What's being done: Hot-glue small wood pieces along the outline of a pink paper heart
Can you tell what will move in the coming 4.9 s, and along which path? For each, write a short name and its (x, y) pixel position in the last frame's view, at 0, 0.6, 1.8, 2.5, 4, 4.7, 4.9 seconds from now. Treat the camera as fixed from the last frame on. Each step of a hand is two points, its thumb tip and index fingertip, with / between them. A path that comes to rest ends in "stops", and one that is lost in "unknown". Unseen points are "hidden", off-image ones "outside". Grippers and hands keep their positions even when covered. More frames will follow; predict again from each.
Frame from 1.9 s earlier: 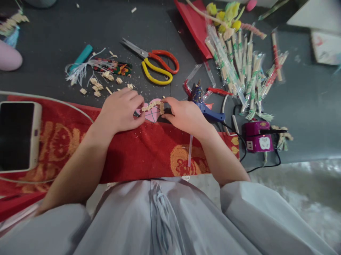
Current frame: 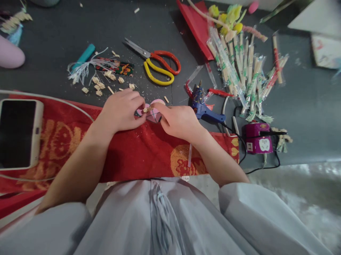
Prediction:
curved strip of glued wood pieces: (149, 108) (157, 104) (157, 104) (156, 102) (156, 96) stops
left hand: (144, 112)/(141, 112) (140, 112)/(135, 115) (137, 116)/(138, 112) (144, 117)/(137, 110) (133, 118)/(129, 122) (90, 98)/(90, 99) (101, 93)/(95, 96)
right hand: (163, 116)/(154, 108) (173, 112)/(166, 101) (171, 114)/(166, 102) (166, 113)/(165, 101) (165, 124)/(168, 127) (157, 131)/(162, 131) (157, 131)/(163, 131)

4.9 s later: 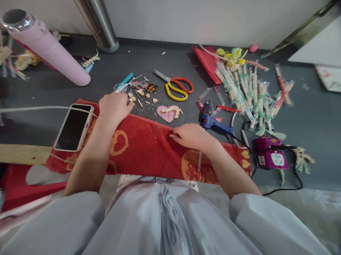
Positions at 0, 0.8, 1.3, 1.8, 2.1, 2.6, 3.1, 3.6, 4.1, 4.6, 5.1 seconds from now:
small wood piece: (132, 99) (159, 109) (174, 115) (173, 117) (164, 110) (161, 111) (165, 118) (172, 120) (173, 119) (174, 119) (175, 117)
left hand: (133, 103)/(128, 104) (158, 112)/(157, 110) (178, 118)/(172, 116) (178, 121)/(171, 116) (166, 115)/(162, 111) (159, 115)/(158, 113) (164, 123)/(162, 121) (168, 125)/(168, 122) (170, 123)/(172, 119) stops
right hand: (172, 135)/(176, 137) (174, 122)/(174, 120) (173, 120)/(173, 113) (179, 118)/(175, 122) (182, 127)/(179, 130) (192, 123)/(192, 125) (183, 123)/(179, 117) (173, 122)/(167, 122) (174, 121)/(169, 126) (183, 120)/(180, 111) (182, 120)/(177, 108)

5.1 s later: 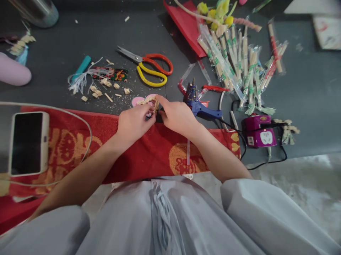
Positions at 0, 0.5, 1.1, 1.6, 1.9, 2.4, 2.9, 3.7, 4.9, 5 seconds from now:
right hand: (163, 113)/(155, 98) (164, 112)/(156, 97) (164, 112)/(155, 97) (162, 112)/(159, 96) (163, 113)/(159, 95) (163, 113)/(158, 97) (163, 113)/(158, 97) (163, 113)/(158, 98) (161, 115)/(161, 114) (161, 114)/(161, 114)

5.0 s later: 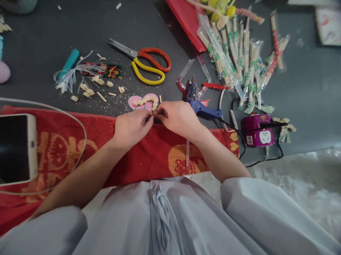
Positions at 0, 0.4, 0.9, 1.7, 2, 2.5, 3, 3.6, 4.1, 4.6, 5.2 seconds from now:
blue hot glue gun: (194, 102) (194, 102) (194, 102) (194, 102) (194, 102) (194, 102) (194, 102) (194, 102) (194, 102) (194, 107) (219, 106)
left hand: (148, 117)/(148, 118) (148, 116)/(148, 118) (148, 116)/(148, 118) (148, 116)/(148, 116) (148, 117)/(149, 116) (148, 119)/(150, 116) (148, 118)/(149, 118) (149, 117)/(147, 118) (154, 119)/(148, 108) (153, 115)/(149, 110) (155, 116)/(154, 111)
right hand: (159, 114)/(159, 113) (157, 114)/(158, 113) (157, 114)/(158, 113) (157, 114)/(158, 113) (157, 114)/(157, 113) (157, 114)/(157, 114) (157, 115)/(158, 114) (169, 111)/(171, 112) (205, 114)/(207, 99) (202, 113)/(200, 102) (213, 117)/(208, 107)

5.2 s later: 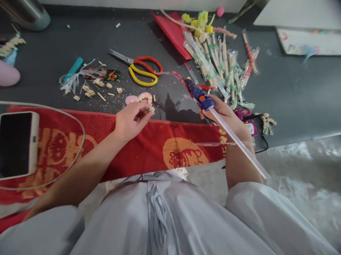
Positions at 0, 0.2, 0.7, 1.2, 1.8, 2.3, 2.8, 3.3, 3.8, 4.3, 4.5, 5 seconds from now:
blue hot glue gun: (201, 98) (208, 97) (208, 101) (211, 102) (250, 95) (246, 107) (235, 108) (213, 107) (198, 91) (180, 88) (179, 89) (200, 103)
small wood piece: (152, 110) (149, 109) (159, 116) hidden hidden hidden hidden hidden (143, 96) (142, 93) (139, 91) (144, 93)
clear and red plastic wrapper: (173, 74) (176, 75) (177, 81) (189, 88) (199, 84) (173, 60) (147, 45) (150, 47) stops
left hand: (150, 112)/(149, 108) (149, 112)/(148, 108) (157, 116)/(159, 116) (181, 95)/(181, 97) (188, 85)/(186, 86) (169, 45)/(170, 40) (142, 54)/(141, 54) (136, 50)/(135, 49) (143, 101)/(142, 101) (141, 96)/(142, 95) (137, 94)/(138, 93) (144, 94)/(144, 93)
right hand: (200, 111)/(196, 103) (201, 110)/(201, 111) (202, 112)/(202, 109) (207, 115)/(206, 106) (233, 104)/(229, 107) (228, 116)/(227, 112) (218, 121)/(219, 113) (201, 118)/(203, 110) (186, 103)/(185, 106) (173, 98)/(179, 107) (172, 99)/(174, 105) (193, 119)/(195, 113)

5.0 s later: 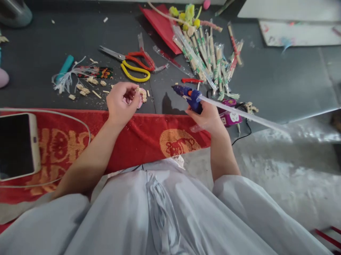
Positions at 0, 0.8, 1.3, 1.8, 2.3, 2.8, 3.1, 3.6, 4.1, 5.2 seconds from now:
blue hot glue gun: (191, 96) (186, 99) (180, 86) (179, 84) (184, 71) (172, 72) (169, 77) (167, 80) stops
small wood piece: (139, 89) (115, 78) (112, 74) (114, 74) (120, 68) (134, 85) (128, 82) (129, 84) (132, 86) (131, 86)
left hand: (139, 91)/(138, 89) (114, 82)/(113, 77) (110, 77)/(108, 73) (115, 78)/(110, 72) (121, 71)/(117, 70) (135, 88)/(131, 84) (129, 86)/(127, 81) (129, 87)/(128, 84) (132, 89)/(131, 88) (132, 90)/(131, 86)
right hand: (186, 111)/(187, 106) (189, 111)/(189, 102) (184, 99)/(184, 89) (182, 96)/(182, 84) (177, 89)/(181, 81) (165, 86)/(166, 87) (164, 88)/(164, 91) (165, 90)/(166, 101) stops

